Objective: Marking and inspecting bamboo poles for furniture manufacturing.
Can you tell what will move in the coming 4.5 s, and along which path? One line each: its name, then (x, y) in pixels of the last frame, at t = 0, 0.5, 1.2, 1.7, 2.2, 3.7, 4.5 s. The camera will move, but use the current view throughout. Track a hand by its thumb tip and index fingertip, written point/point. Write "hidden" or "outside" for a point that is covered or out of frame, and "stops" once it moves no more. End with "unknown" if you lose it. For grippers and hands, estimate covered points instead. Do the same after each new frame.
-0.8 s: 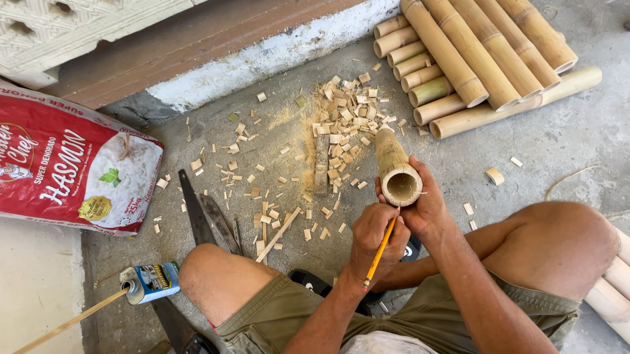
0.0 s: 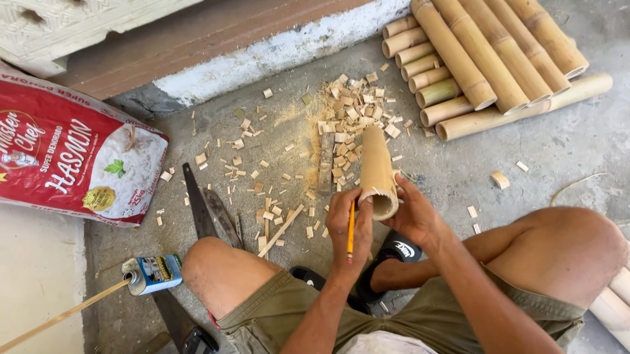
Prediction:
short bamboo tube: (377, 171) (388, 187) stops
yellow pencil: (351, 229) (357, 261) (358, 258) (357, 251) (357, 250) (354, 197) (350, 202)
left hand: (373, 201)/(367, 193) (380, 239)/(375, 231) (373, 236)/(374, 227) (373, 225)/(372, 215) (373, 225)/(373, 214) (387, 207)/(387, 212) (386, 213)/(386, 220)
right hand: (394, 177)/(375, 185) (393, 188)/(381, 197) (404, 194)/(385, 201) stops

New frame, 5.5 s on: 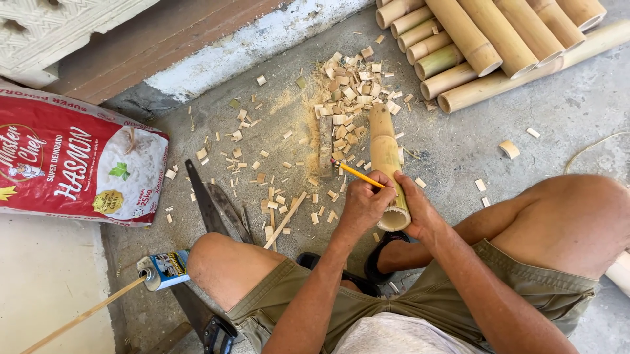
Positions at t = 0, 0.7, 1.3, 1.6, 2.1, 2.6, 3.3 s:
yellow pencil: (359, 175) (359, 176) (336, 193) stops
left hand: (392, 190)/(390, 192) (391, 190)/(388, 195) (379, 200)/(380, 201) (371, 193)/(371, 192) (372, 191)/(374, 193) stops

